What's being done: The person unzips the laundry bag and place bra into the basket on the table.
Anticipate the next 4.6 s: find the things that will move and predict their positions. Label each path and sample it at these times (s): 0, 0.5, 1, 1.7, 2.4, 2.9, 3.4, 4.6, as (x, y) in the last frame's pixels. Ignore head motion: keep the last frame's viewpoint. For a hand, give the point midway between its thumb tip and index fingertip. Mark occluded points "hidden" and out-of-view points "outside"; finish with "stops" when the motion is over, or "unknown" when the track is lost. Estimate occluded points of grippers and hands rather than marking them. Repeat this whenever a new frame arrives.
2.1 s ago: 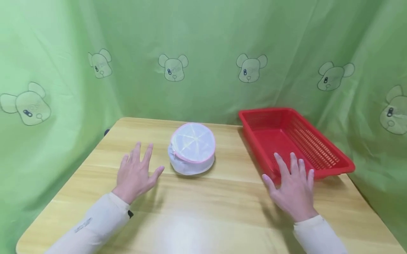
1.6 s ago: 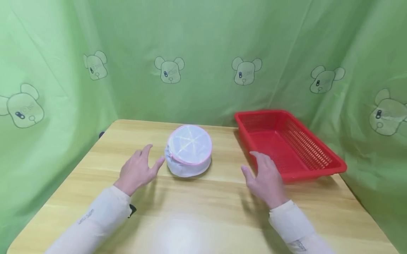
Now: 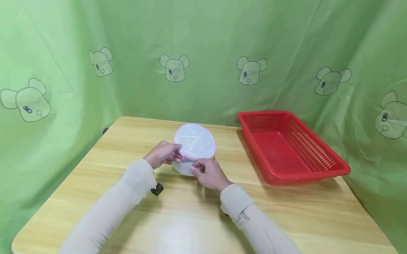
left hand: (193, 150) (201, 154) (203, 155) (200, 156) (198, 155) (195, 156) (194, 157) (196, 161)
right hand: (201, 169) (203, 162) (204, 164) (211, 167) (219, 166) (225, 164) (229, 163) (220, 165)

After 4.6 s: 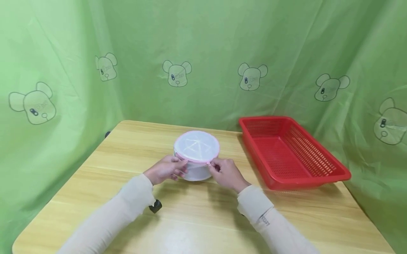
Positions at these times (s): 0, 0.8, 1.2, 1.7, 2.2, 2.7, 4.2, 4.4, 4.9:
left hand: (198, 164) (205, 162) (203, 162) (200, 162) (198, 163) (196, 163) (191, 161) stops
right hand: (222, 169) (214, 174) (219, 173) (224, 171) (227, 170) (230, 169) (233, 164) (231, 166) (229, 168)

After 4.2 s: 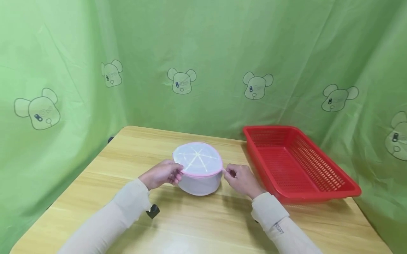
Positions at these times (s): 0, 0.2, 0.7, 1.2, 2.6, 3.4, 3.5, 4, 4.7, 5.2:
left hand: (194, 170) (193, 167) (196, 168) (205, 172) (206, 175) (203, 175) (202, 175) (201, 176) (197, 174) (197, 169)
right hand: (236, 174) (235, 176) (232, 178) (221, 183) (225, 183) (233, 180) (234, 180) (236, 179) (238, 177) (233, 177)

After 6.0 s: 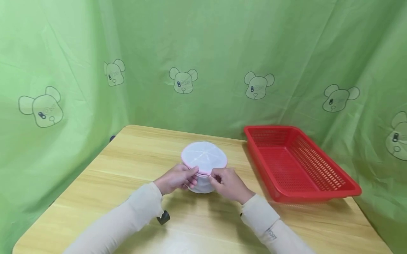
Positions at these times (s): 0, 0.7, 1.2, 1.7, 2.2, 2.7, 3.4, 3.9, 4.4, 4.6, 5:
left hand: (209, 174) (210, 175) (207, 175) (204, 175) (201, 175) (197, 174) (196, 178) (202, 177) (210, 179) (211, 181) (200, 175)
right hand: (222, 180) (223, 183) (228, 181) (233, 180) (237, 179) (239, 178) (242, 176) (240, 165) (219, 166) (217, 170) (221, 174)

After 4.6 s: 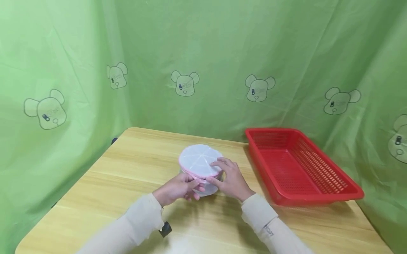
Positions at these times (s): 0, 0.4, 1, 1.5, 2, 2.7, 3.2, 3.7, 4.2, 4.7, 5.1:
left hand: (212, 183) (201, 177) (196, 179) (203, 178) stops
right hand: (219, 172) (222, 176) (229, 173) (233, 161) (236, 148) (245, 141) (246, 151) (229, 153) (205, 163) (207, 170) (211, 168)

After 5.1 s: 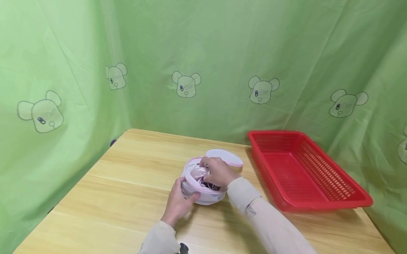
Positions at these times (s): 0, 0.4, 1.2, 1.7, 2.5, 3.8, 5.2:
white mesh laundry bag with pink zipper: (203, 181) (204, 181) (203, 182) (204, 184) (206, 188) stops
pink satin bra: (200, 174) (199, 172) (199, 167) (198, 163) (200, 155) (202, 147) (196, 166)
left hand: (202, 184) (201, 185) (198, 186) (198, 188) stops
right hand: (213, 172) (212, 169) (210, 162) (211, 159) (216, 150) (225, 135) (209, 162)

